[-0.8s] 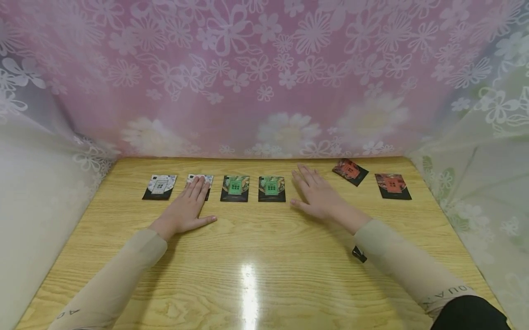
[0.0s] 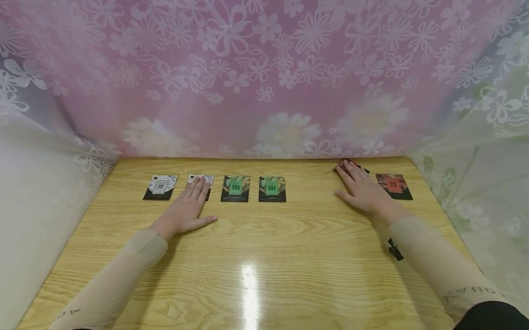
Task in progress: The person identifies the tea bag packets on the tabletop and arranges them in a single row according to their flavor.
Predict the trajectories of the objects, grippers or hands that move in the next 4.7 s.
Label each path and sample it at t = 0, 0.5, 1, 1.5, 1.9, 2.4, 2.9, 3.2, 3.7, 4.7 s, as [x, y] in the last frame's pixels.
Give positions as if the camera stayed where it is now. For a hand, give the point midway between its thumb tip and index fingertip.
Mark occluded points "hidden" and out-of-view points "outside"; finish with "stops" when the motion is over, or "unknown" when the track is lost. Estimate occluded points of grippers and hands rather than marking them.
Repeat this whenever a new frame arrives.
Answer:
red tea bag packet: [351, 171] [350, 171] [344, 176] [330, 184] [319, 189] [318, 188] [318, 189] [318, 188] [316, 188] [311, 189]
right hand: [341, 180] [344, 178] [335, 185] [319, 194] [309, 198] [309, 191] [319, 198] [319, 201] [314, 200] [299, 194]

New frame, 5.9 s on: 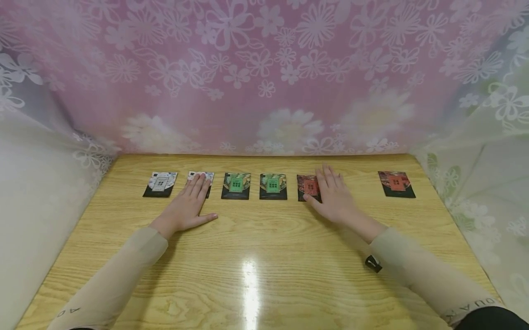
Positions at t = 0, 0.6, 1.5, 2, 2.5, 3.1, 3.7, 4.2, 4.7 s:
red tea bag packet: [397, 184] [397, 184] [396, 184] [389, 185] [373, 187] [354, 189] hidden hidden [350, 189]
right hand: [316, 181] [359, 175] [386, 186] [378, 190] unknown

